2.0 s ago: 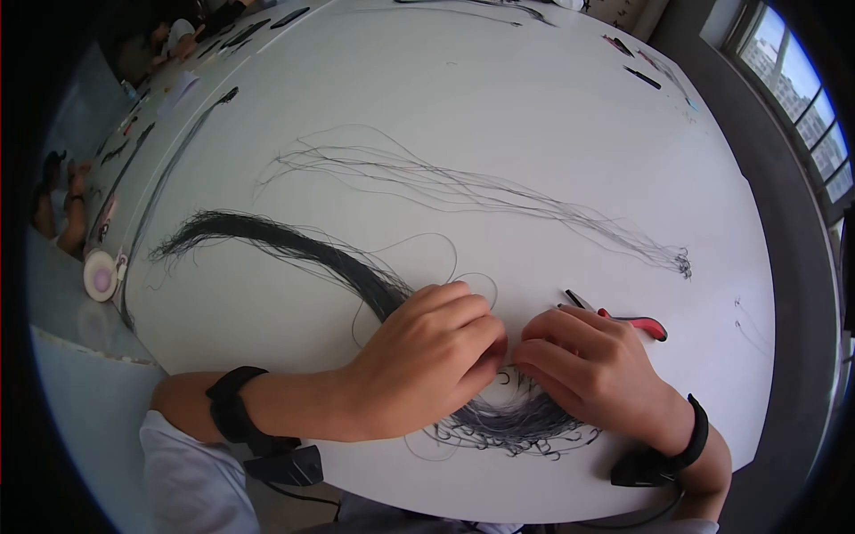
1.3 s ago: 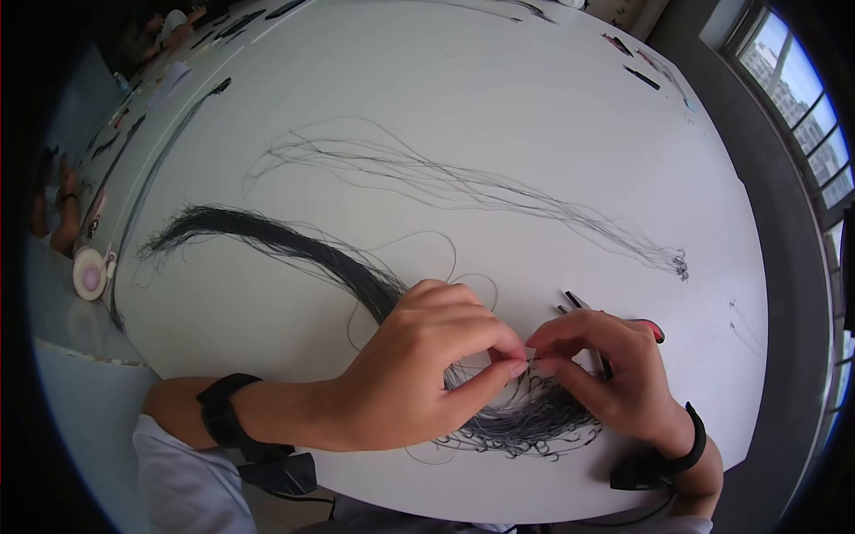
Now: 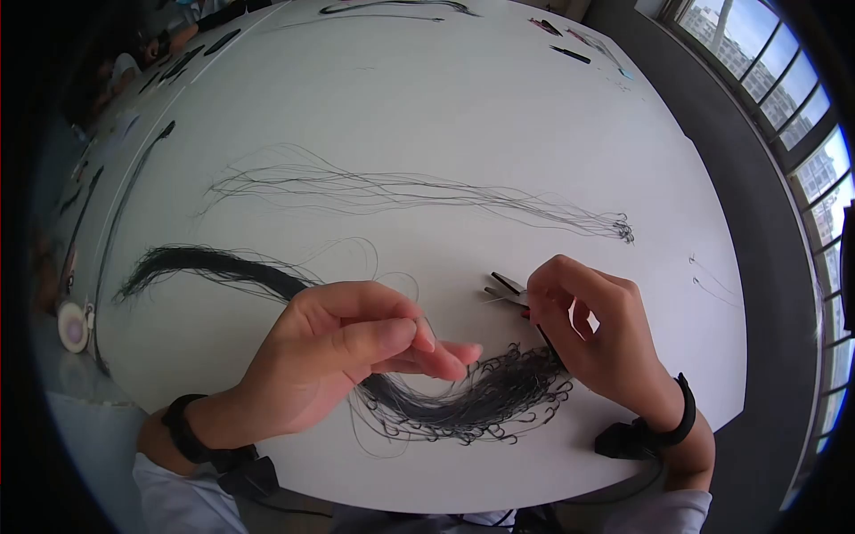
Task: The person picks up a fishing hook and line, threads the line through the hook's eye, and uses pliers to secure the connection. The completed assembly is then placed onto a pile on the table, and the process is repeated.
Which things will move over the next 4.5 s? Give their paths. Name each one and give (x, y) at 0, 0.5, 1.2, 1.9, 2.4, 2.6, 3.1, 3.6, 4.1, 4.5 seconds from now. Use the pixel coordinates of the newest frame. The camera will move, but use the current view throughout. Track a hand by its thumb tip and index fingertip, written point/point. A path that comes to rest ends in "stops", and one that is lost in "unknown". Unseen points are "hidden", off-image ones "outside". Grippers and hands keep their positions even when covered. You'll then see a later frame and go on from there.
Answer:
red-handled pliers: (521, 299) (521, 299) (521, 299) (521, 299) (521, 299) (521, 299) (545, 303) (535, 344) (538, 349) (540, 342)
fishing hook: (425, 328) (451, 340) (472, 387) (465, 375) (465, 375) (449, 350) (439, 323) (444, 328) (452, 331) (444, 329)
thin fishing line: (412, 283) (363, 268) (366, 277) (366, 277) (369, 277) (368, 275) (362, 269) stops
left hand: (406, 338)/(419, 352) (426, 336)/(447, 340) (439, 400)/(459, 390) (439, 379)/(453, 371) (438, 377)/(452, 376) (422, 359)/(433, 354) (409, 341)/(419, 333) (409, 342)/(422, 334) (412, 347)/(427, 335) (411, 349)/(422, 337)
right hand: (544, 303)/(545, 296) (468, 415)/(461, 414) (493, 384)/(485, 369) (494, 376)/(484, 364) (493, 376)/(489, 368) (529, 329)/(541, 316) (552, 341)/(566, 320) (524, 376)/(547, 351) (527, 370)/(551, 353) (531, 366)/(552, 347)

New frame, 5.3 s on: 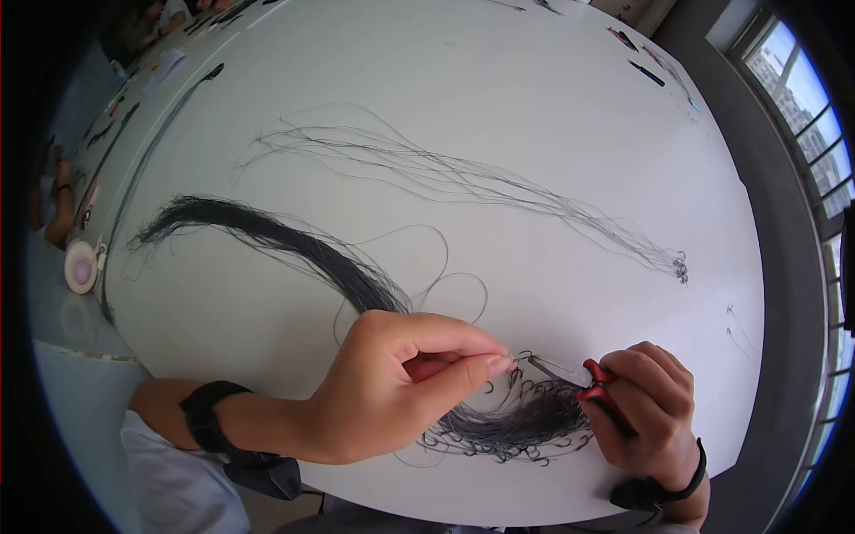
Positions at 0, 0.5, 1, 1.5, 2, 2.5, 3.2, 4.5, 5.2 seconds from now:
red-handled pliers: (596, 383) (597, 383) (589, 341) stops
fishing hook: (522, 356) (524, 355) (529, 382) (538, 424) (542, 421) (734, 302) (701, 257) hidden hidden
thin fishing line: (445, 272) (446, 272) (450, 272) (448, 275) (449, 275) (531, 253) (543, 158) hidden hidden
left hand: (489, 369)/(501, 362) (484, 363)/(497, 357) (505, 383)/(513, 381) (507, 428)/(516, 420) (499, 433)/(516, 418) (429, 219)/(453, 243) (293, 100)/(308, 111) (475, 347)/(476, 340) (472, 386)/(470, 377)
right hand: (584, 403)/(607, 395) (586, 402)/(608, 394) (586, 373)/(604, 356) (549, 439)/(549, 430) (557, 429)/(546, 443) (737, 310)/(726, 326) (710, 261)/(703, 277) (638, 309)/(645, 310) (545, 386)/(547, 375)

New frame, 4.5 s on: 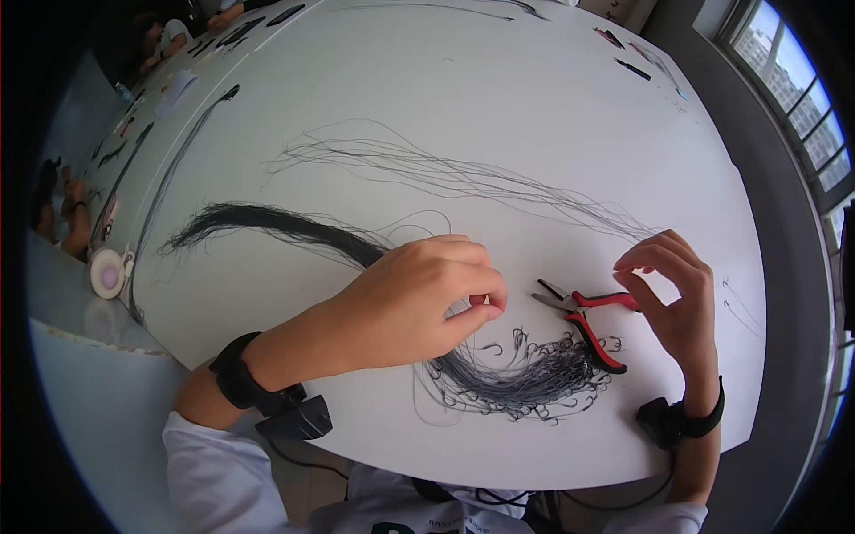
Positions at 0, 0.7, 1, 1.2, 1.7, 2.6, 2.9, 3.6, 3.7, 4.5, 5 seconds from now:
fishing hook: (492, 348) (493, 347) (512, 341) (532, 335) (544, 284) (543, 328) (544, 370) (547, 374) (547, 375) (544, 367) (545, 368)
thin fishing line: hidden (447, 232) (450, 231) (450, 232) (538, 258) (453, 246) stops
left hand: (485, 308)/(485, 302) (485, 346)/(483, 336) (498, 350)/(491, 340) (510, 343)/(510, 328) (531, 284)/(542, 317) (532, 333)/(546, 333) (534, 376)/(541, 376) (532, 380)/(545, 381) (532, 379)/(540, 384) (529, 370)/(537, 375) (524, 374)/(538, 375)
right hand: (623, 273)/(628, 272) (548, 345)/(548, 332) (531, 349)/(534, 336) (546, 346)/(549, 334) (547, 396)/(549, 388) (541, 396)/(545, 389) (558, 388)/(563, 371) (565, 374)/(569, 362) (566, 376)/(567, 364) (561, 372)/(565, 358) (562, 380)/(564, 359)

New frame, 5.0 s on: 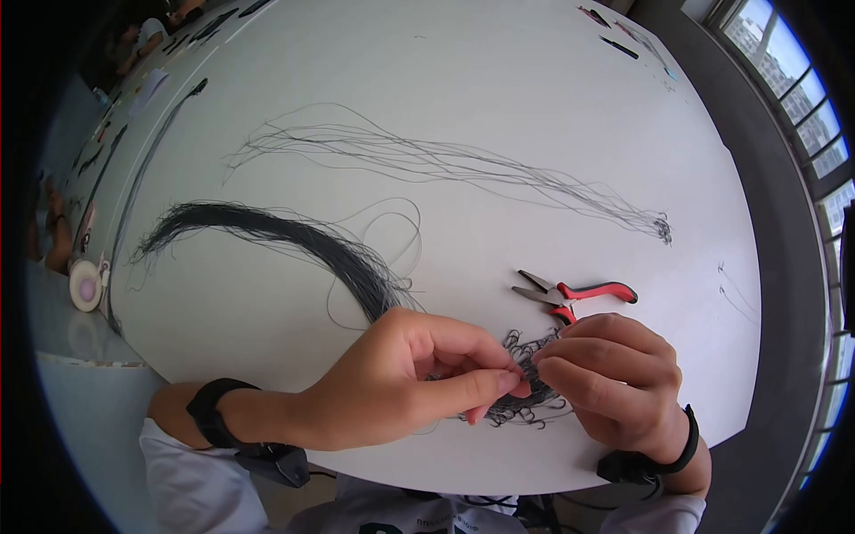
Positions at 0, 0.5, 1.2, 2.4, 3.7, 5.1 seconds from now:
red-handled pliers: (569, 299) (569, 299) (586, 300) (571, 331) (570, 341) (572, 339)
fishing hook: (526, 375) (505, 334) (494, 295) (504, 289) (503, 289) (496, 298)
thin fishing line: (417, 232) (412, 225) (407, 218) (406, 221) (403, 219) (412, 220)
left hand: (501, 385)/(519, 384) (479, 348)/(487, 350) (464, 312)/(476, 311) (468, 308)/(488, 302) (457, 307)/(474, 298) (447, 297)/(459, 292)
right hand: (546, 387)/(548, 366) (595, 322)/(618, 313) (580, 344)/(597, 328) (550, 356)/(579, 347) (555, 360)/(582, 357) (569, 344)/(590, 341)

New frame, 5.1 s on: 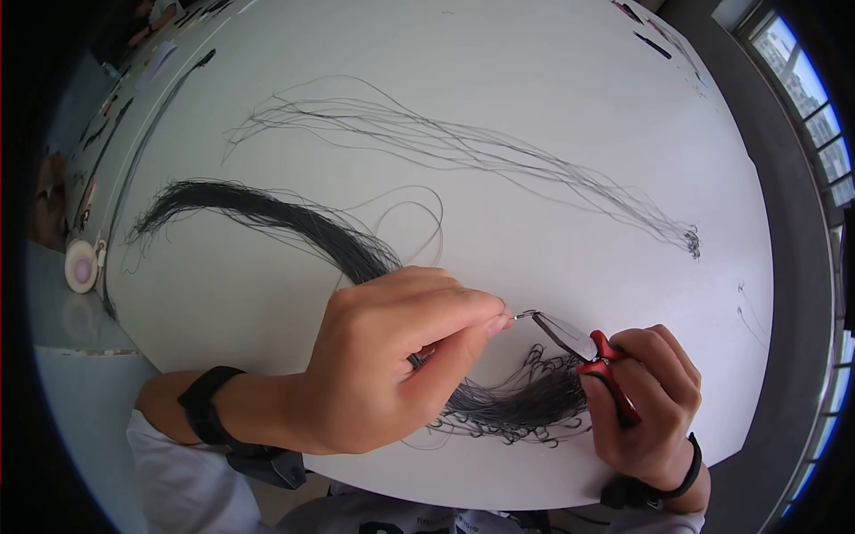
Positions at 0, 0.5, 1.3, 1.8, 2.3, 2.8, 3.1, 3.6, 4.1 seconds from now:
red-handled pliers: (600, 360) (624, 299) stops
fishing hook: (526, 314) (516, 330) (589, 400) (714, 321) (760, 242) (697, 242) (693, 236) hidden hidden
thin fishing line: (438, 218) (434, 220) (434, 242) (516, 251) (552, 101) (494, 147) (488, 128) hidden hidden
left hand: (473, 312)/(488, 308) (473, 335)/(488, 333) (509, 367)/(537, 358) (306, 148)/(369, 161) (216, 77)/(215, 97) (205, 106)/(231, 104) (163, 141)/(173, 127) (110, 199)/(110, 193) (107, 192)/(106, 189)
right hand: (596, 366)/(620, 367) (617, 329)/(635, 317) (594, 413)/(591, 428) (722, 339)/(711, 361) (766, 240)/(764, 279) (705, 239)/(703, 261) (704, 241)/(709, 267) (728, 248)/(723, 256) (738, 249)/(725, 260)

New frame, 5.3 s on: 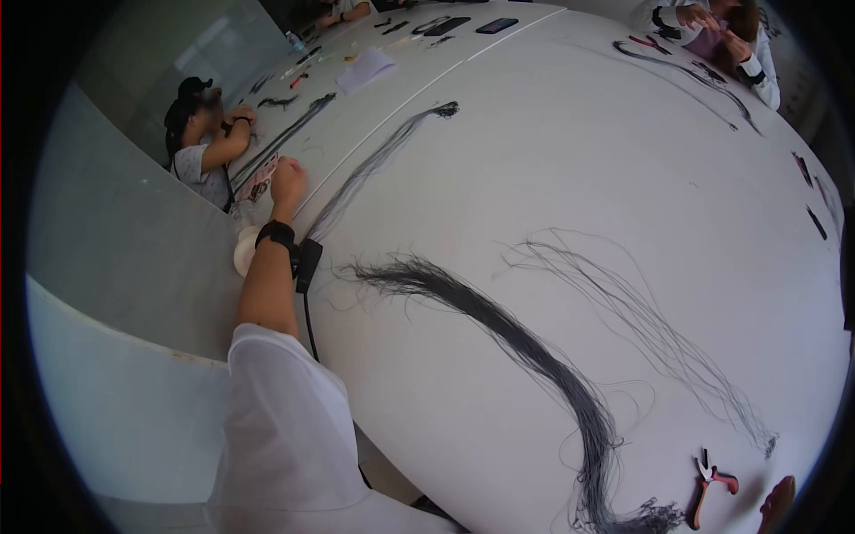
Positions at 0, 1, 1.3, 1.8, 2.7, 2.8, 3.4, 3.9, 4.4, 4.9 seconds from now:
left hand: (298, 168)/(297, 166) (305, 174)/(305, 178) (312, 179)/(311, 180) (311, 177)/(310, 179) (199, 109)/(194, 109) (181, 49)/(195, 45) unknown

